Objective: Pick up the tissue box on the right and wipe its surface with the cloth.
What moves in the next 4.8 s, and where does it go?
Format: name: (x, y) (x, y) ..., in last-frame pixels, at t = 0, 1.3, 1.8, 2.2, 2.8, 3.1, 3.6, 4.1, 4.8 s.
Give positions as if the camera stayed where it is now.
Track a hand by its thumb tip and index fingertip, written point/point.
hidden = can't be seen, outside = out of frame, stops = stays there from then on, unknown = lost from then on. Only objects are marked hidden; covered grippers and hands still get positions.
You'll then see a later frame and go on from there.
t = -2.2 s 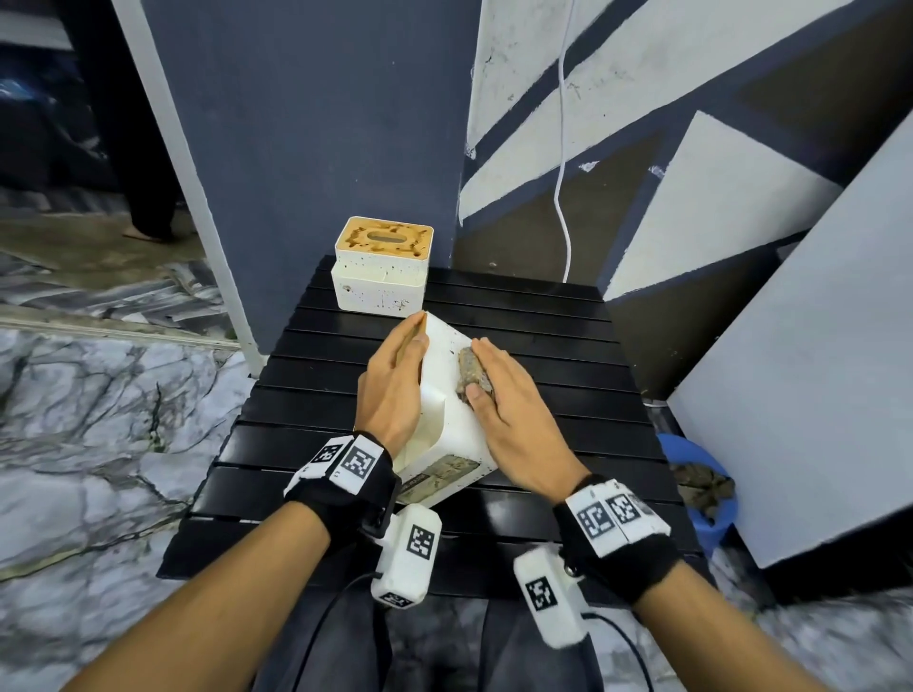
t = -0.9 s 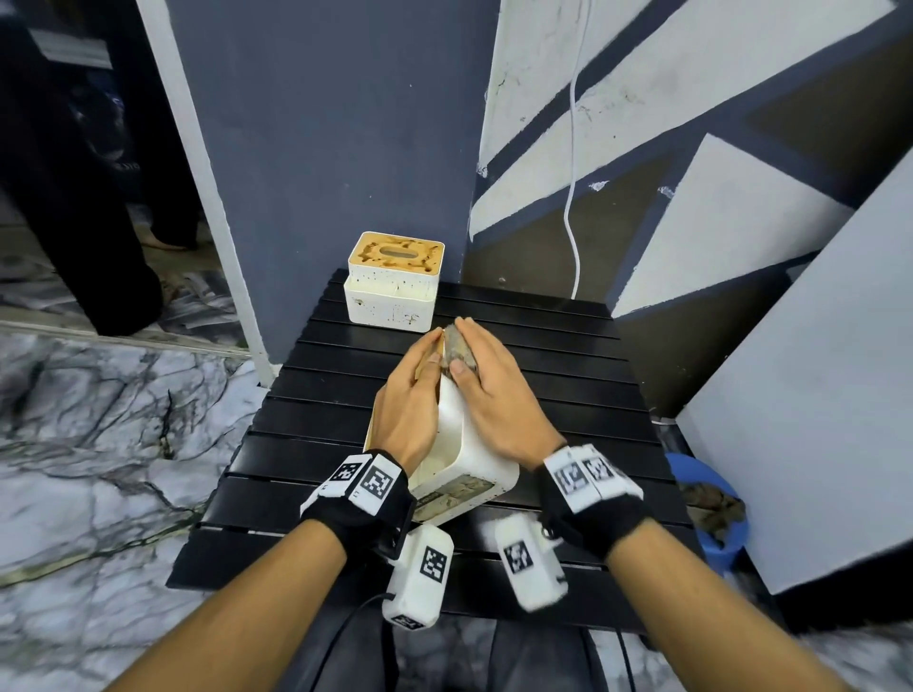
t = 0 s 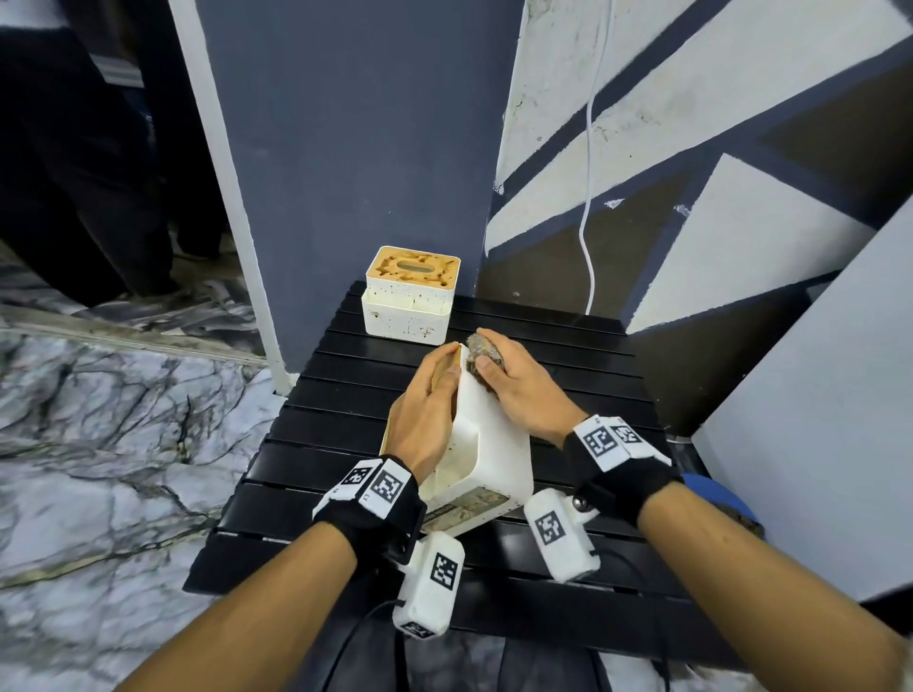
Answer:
white tissue box with wooden lid: (474, 442) (455, 443) (443, 438) (444, 432) (457, 429) (458, 428) (467, 428) (473, 430) (474, 432)
crumpled grey-brown cloth: (482, 351) (513, 414) (491, 424) (489, 416) (496, 393) (497, 432) (512, 409) (516, 407) (503, 457)
left hand: (458, 360)/(466, 343) (435, 358)/(435, 343) (416, 377)/(429, 354) (420, 365)/(434, 341) (432, 365)/(446, 340) (432, 365)/(445, 340) (445, 366)/(458, 341) (453, 363)/(468, 337) (461, 361)/(476, 340)
right hand: (477, 357)/(478, 329) (512, 412)/(505, 376) (485, 431)/(489, 387) (485, 430)/(491, 382) (496, 403)/(498, 365) (497, 442)/(496, 395) (512, 418)/(513, 377) (513, 418)/(515, 375) (503, 475)/(502, 417)

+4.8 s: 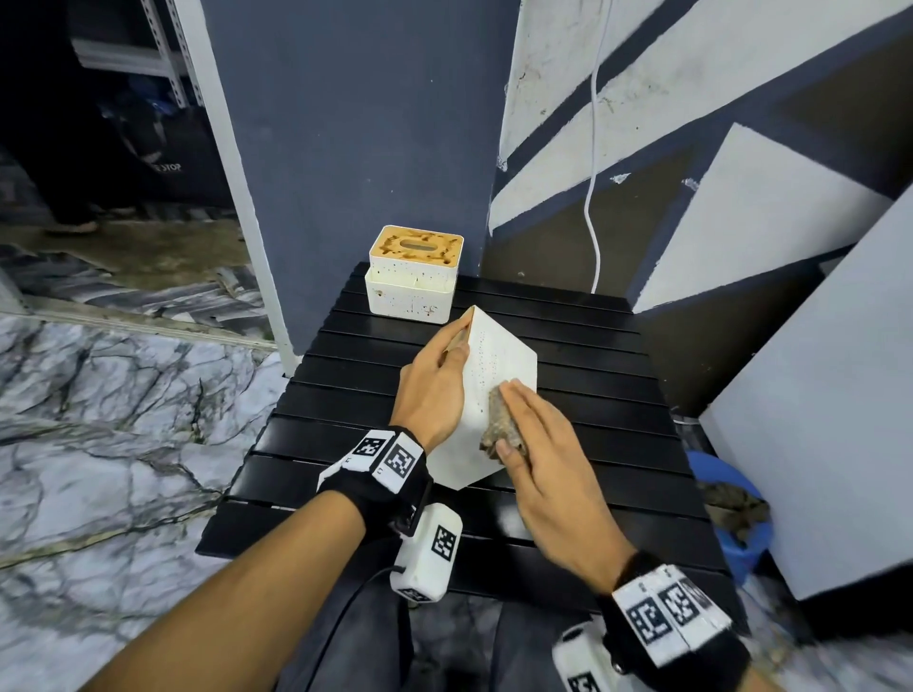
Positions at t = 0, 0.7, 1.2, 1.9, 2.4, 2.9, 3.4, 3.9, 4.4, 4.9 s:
white tissue box with wooden lid: (474, 401) (472, 409) (479, 410) (482, 406) (482, 406) (481, 405) (475, 398) (479, 399) (456, 390) (463, 393)
crumpled grey-brown cloth: (501, 422) (484, 360) (486, 353) (485, 310) (491, 338) (489, 342) (502, 379) (509, 331) (480, 357) (517, 340)
left hand: (460, 331)/(476, 310) (454, 329)/(470, 308) (459, 333)/(478, 309) (464, 330)/(474, 309) (465, 329)/(479, 305) (463, 331)/(479, 305) (461, 324)/(477, 305) (461, 321)/(473, 306) (447, 311)/(467, 341) (442, 321)/(444, 307)
right hand: (500, 439)/(500, 384) (483, 368)/(485, 330) (485, 363)/(487, 326) (483, 319)/(486, 288) (490, 347)/(490, 308) (488, 354)/(484, 311) (503, 396)/(501, 347) (507, 339)/(503, 305) (478, 372)/(474, 319) (515, 335)/(505, 306)

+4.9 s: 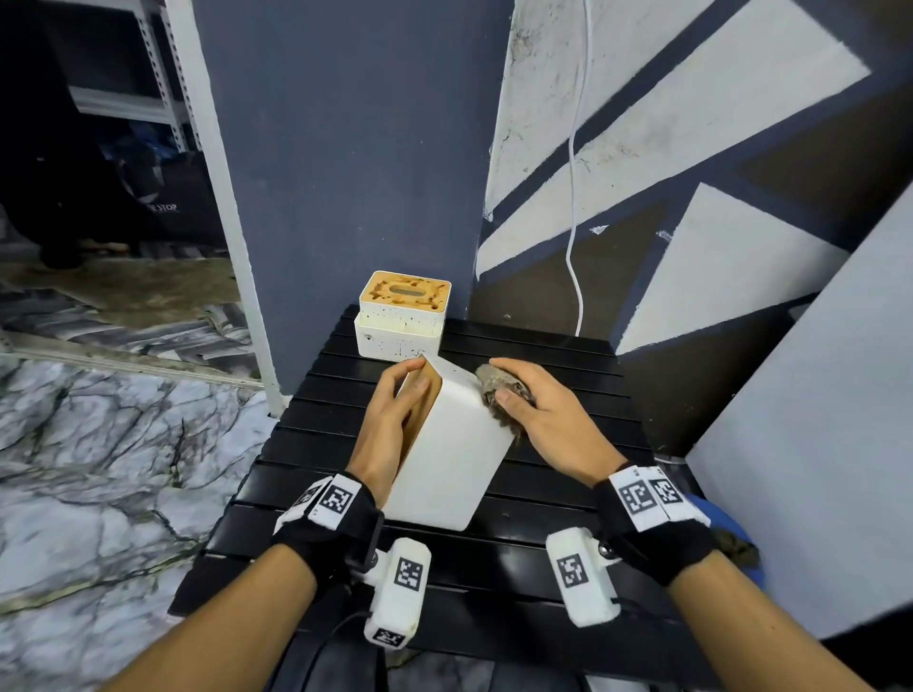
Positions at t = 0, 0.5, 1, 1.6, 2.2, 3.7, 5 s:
white tissue box with wooden lid: (448, 444) (425, 453) (419, 449) (422, 447) (413, 447) (431, 447) (426, 455)
crumpled grey-brown cloth: (501, 391) (477, 439) (458, 454) (465, 429) (453, 437) (451, 473) (434, 388)
left hand: (428, 373)/(430, 358) (408, 400)/(410, 382) (402, 384)/(410, 375) (409, 382)/(418, 370) (394, 388)/(405, 372) (418, 387)/(430, 373) (417, 386)/(429, 370)
right hand: (499, 386)/(489, 358) (474, 452)/(472, 406) (455, 467)/(459, 415) (465, 440)/(469, 397) (453, 450)/(455, 403) (453, 494)/(453, 435) (434, 398)/(433, 357)

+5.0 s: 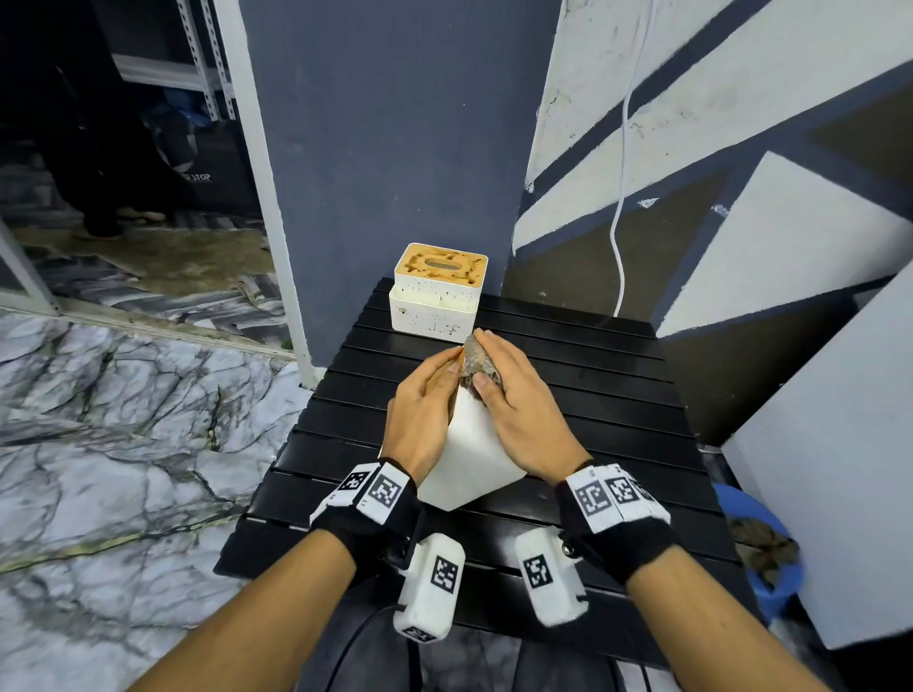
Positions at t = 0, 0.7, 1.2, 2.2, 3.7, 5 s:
crumpled grey-brown cloth: (478, 364) (478, 389) (482, 350) (484, 354) (510, 444) (526, 421)
left hand: (460, 362)/(472, 345) (453, 362)/(468, 346) (431, 362)/(446, 347) (428, 360)/(444, 385) (432, 382)/(441, 361) (464, 378)/(479, 354)
right hand: (478, 374)/(477, 331) (479, 401)/(476, 351) (480, 358)/(480, 320) (481, 351)/(474, 321) (510, 455)/(502, 401) (526, 431)/(531, 383)

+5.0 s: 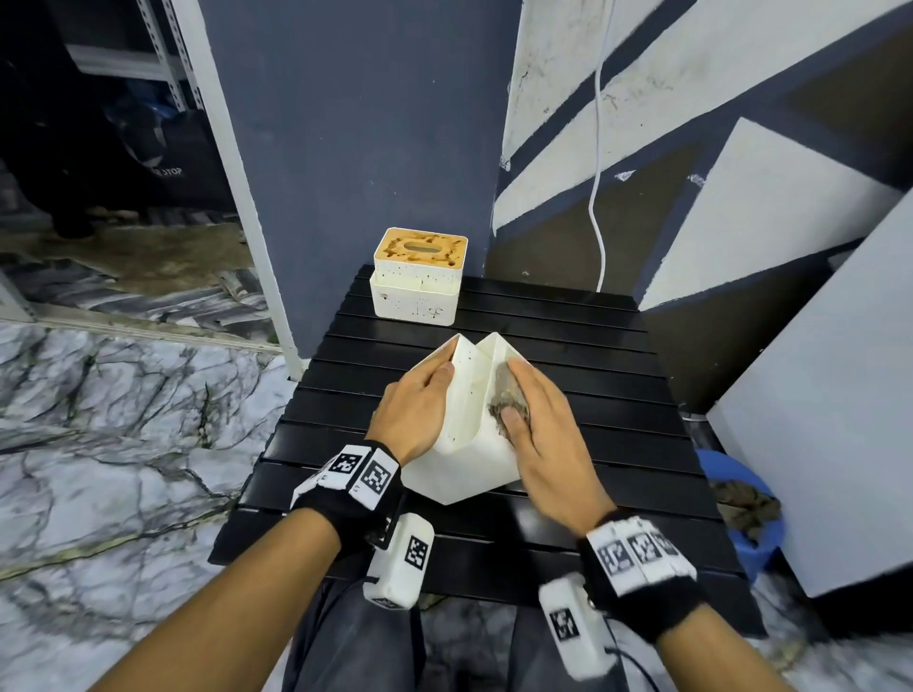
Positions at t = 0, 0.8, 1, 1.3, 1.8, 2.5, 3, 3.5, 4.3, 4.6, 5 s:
white tissue box with wooden lid: (462, 421) (456, 419) (456, 419) (461, 418) (457, 415) (453, 417) (437, 431) (458, 443) (491, 426) stops
crumpled grey-brown cloth: (508, 397) (491, 384) (491, 419) (497, 333) (494, 343) (494, 376) (486, 378) (499, 383) (578, 365) (559, 435) (542, 404)
left hand: (446, 358)/(459, 334) (437, 356)/(450, 330) (438, 358)/(452, 333) (433, 356)/(448, 332) (430, 359)/(447, 331) (427, 359)/(439, 330) (403, 380)/(396, 348) (426, 413)/(415, 340) (477, 463)/(454, 345) (482, 463)/(465, 345) (480, 465)/(466, 358)
right hand: (507, 406)/(512, 359) (488, 397)/(491, 352) (489, 436)/(487, 382) (494, 341)/(493, 309) (491, 352)/(486, 317) (475, 389)/(495, 337) (471, 411)/(471, 343) (518, 428)/(462, 363) (562, 383)/(566, 335) (546, 449)/(553, 404) (529, 413)/(539, 383)

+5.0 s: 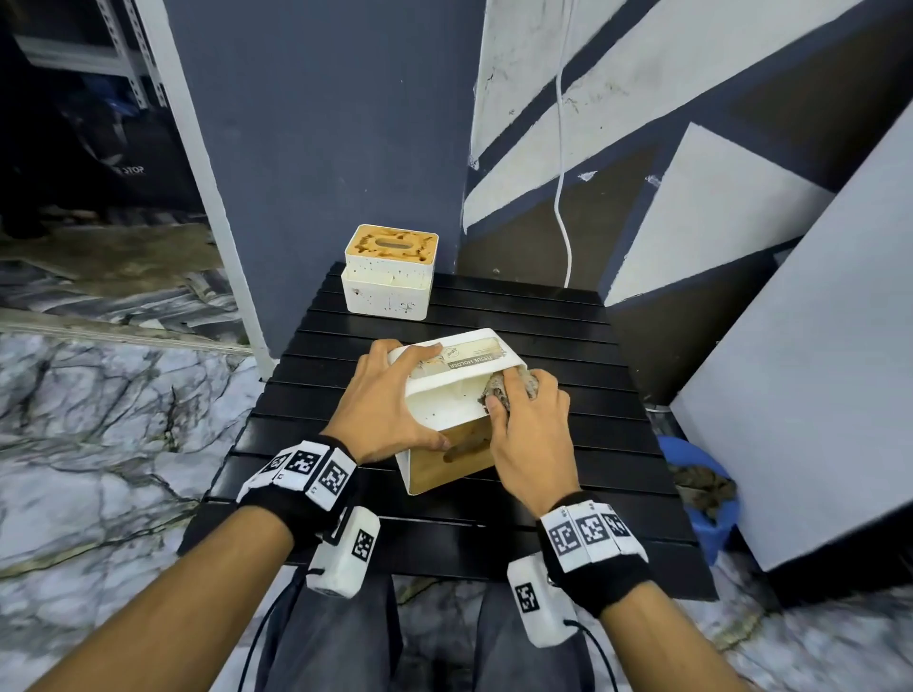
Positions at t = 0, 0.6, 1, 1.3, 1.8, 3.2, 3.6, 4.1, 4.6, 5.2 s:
crumpled grey-brown cloth: (508, 387) (490, 388) (516, 391) (485, 395) (502, 385) (505, 407) (468, 427) (469, 429) (461, 433) (469, 420)
left hand: (450, 447)/(435, 346) (455, 446)/(435, 345) (454, 448)/(434, 344) (457, 448)/(435, 345) (457, 450)/(434, 348) (440, 469)/(429, 360) (433, 382)/(437, 369) (431, 381)/(434, 373) stops
right hand: (496, 395)/(505, 368) (484, 399)/(491, 378) (517, 407)/(519, 366) (484, 412)/(485, 377) (498, 401)/(501, 373) (492, 430)/(490, 384) (466, 450)/(460, 402) (478, 455)/(463, 406) (468, 462)/(451, 412) (476, 440)/(456, 395)

